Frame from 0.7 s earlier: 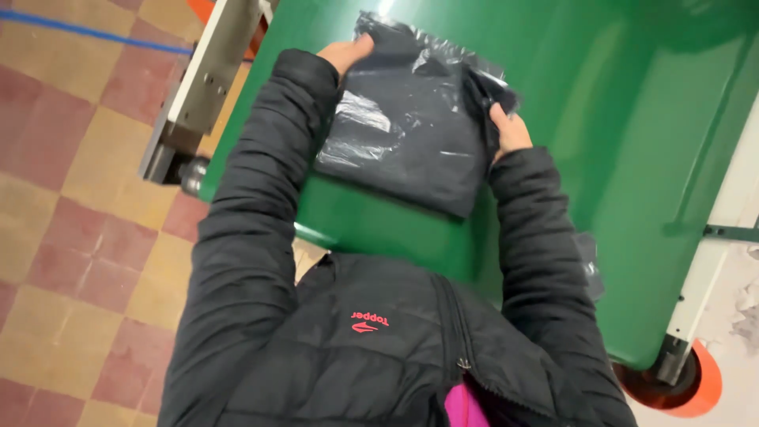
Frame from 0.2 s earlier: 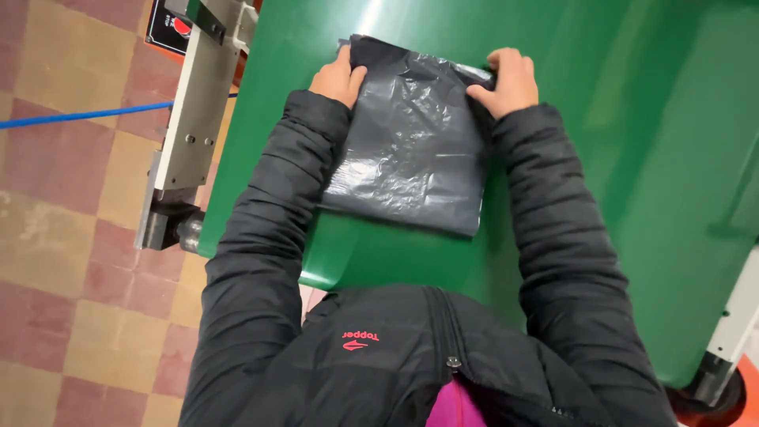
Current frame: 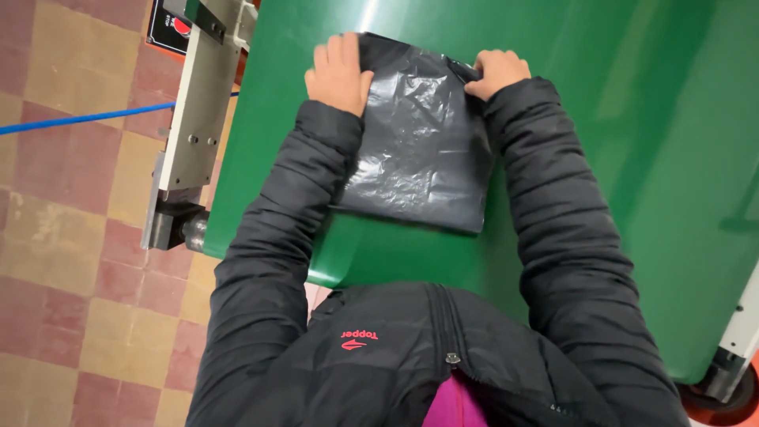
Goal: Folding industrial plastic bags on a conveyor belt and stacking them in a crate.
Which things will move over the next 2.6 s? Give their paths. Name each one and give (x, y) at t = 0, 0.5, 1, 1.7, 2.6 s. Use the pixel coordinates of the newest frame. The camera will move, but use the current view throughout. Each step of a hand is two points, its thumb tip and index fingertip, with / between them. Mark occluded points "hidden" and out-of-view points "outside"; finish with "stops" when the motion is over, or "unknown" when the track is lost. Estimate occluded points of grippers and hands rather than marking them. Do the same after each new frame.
dark gray plastic bag: (415, 136) (417, 147) (409, 170) (426, 146) (638, 236)
left hand: (376, 75)/(356, 46) (306, 98)/(358, 99) (353, 204)/(357, 194) (388, 131)/(373, 135) (617, 211)/(600, 195)
right hand: (469, 86)/(483, 69) (460, 181)/(463, 184) (437, 208)/(435, 202) (440, 173)/(434, 167) (641, 241)/(669, 244)

